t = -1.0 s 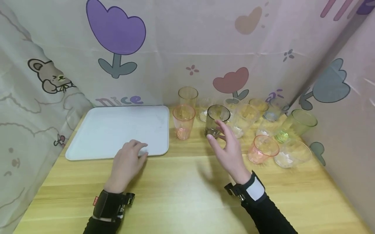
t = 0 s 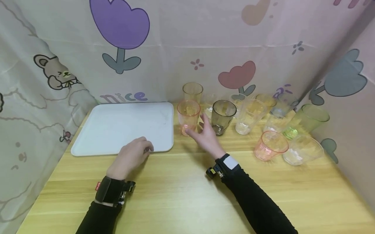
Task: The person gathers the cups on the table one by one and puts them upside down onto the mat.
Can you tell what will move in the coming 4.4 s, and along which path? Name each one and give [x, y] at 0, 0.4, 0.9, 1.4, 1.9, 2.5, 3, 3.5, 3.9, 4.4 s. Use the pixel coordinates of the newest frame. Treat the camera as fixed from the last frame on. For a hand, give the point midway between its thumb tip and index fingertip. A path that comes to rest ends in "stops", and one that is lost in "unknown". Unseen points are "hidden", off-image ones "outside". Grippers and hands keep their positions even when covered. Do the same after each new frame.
tall pink translucent cup: [189, 118] [189, 117] [189, 117] [190, 117] [182, 115] [179, 117] [172, 112] [147, 95] [128, 95] [106, 98]
left hand: [152, 154] [153, 154] [153, 154] [155, 147] [168, 126] [174, 122] [166, 116] [140, 99] [119, 93] [97, 89]
right hand: [197, 119] [191, 117] [190, 118] [191, 115] [189, 111] [183, 112] [185, 112] [176, 127] [174, 133] [174, 138]

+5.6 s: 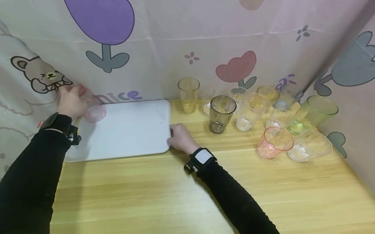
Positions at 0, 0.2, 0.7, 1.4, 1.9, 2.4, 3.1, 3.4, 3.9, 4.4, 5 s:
tall dark gray translucent cup: [221, 114] [221, 114] [221, 114] [221, 114] [221, 114] [221, 114] [221, 114] [221, 114] [220, 112] [210, 111] [198, 114]
left hand: [83, 91] [83, 92] [86, 88] [154, 114] [172, 143] [170, 149] [169, 152] [169, 152] [169, 150] [172, 138] [182, 128]
right hand: [171, 139] [170, 139] [173, 121] [209, 98] [231, 101] [231, 106] [226, 111] [226, 112] [225, 111] [218, 110] [210, 109]

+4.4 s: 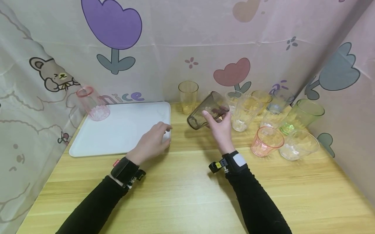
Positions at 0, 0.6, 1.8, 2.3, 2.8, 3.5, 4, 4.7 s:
tall dark gray translucent cup: [207, 111] [196, 113] [180, 111] [154, 97] [120, 93] [89, 105] [85, 114] [86, 118]
left hand: [172, 135] [182, 124] [175, 119] [149, 104] [112, 94] [77, 93] [75, 101] [75, 106]
right hand: [214, 109] [208, 108] [188, 106] [175, 116] [170, 131] [170, 140] stops

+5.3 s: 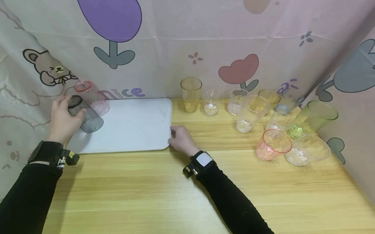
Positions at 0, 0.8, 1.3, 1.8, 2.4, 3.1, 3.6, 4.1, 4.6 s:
tall dark gray translucent cup: [85, 114] [74, 117] stops
tall clear cup: [251, 114] [251, 114] [251, 114] [251, 114] [251, 114] [254, 113] [249, 112] [237, 106] [212, 107]
left hand: [74, 101] [80, 96] [137, 104] [172, 120] [172, 132] [171, 141] [171, 140] [171, 140] [177, 130]
right hand: [170, 137] [178, 111] [221, 93] [260, 96] [264, 106] [262, 109] [260, 106] [251, 99] [229, 100]

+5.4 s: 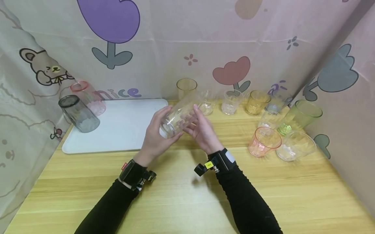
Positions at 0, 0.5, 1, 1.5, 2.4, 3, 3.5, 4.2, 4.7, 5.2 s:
tall clear cup: [182, 115] [178, 116] [154, 113] [122, 118] [86, 125] [74, 130] [69, 132] [69, 133] [65, 130] [65, 130]
left hand: [178, 121] [175, 120] [150, 116] [118, 119] [78, 116] [63, 119] [59, 123] [53, 122] [88, 112] [163, 115]
right hand: [193, 108] [191, 107] [184, 116] [174, 126] [169, 135] [168, 137] [168, 136] [167, 132] [182, 106] [212, 85]

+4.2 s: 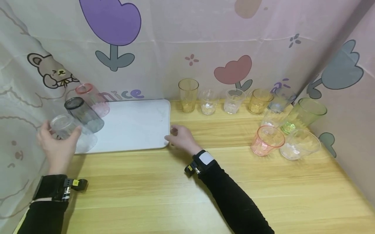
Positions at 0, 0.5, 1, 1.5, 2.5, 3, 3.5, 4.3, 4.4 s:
small rounded clear cup: [208, 103] [208, 103] [208, 103] [208, 103] [207, 102] [207, 103] [210, 94] [201, 83] [193, 86]
left hand: [59, 123] [92, 113] [164, 115] [176, 128] [171, 134] [171, 136] [172, 135] [171, 109] [170, 108]
right hand: [170, 132] [183, 106] [213, 85] [216, 89] [215, 99] [215, 98] [220, 89] [209, 79] [202, 83]

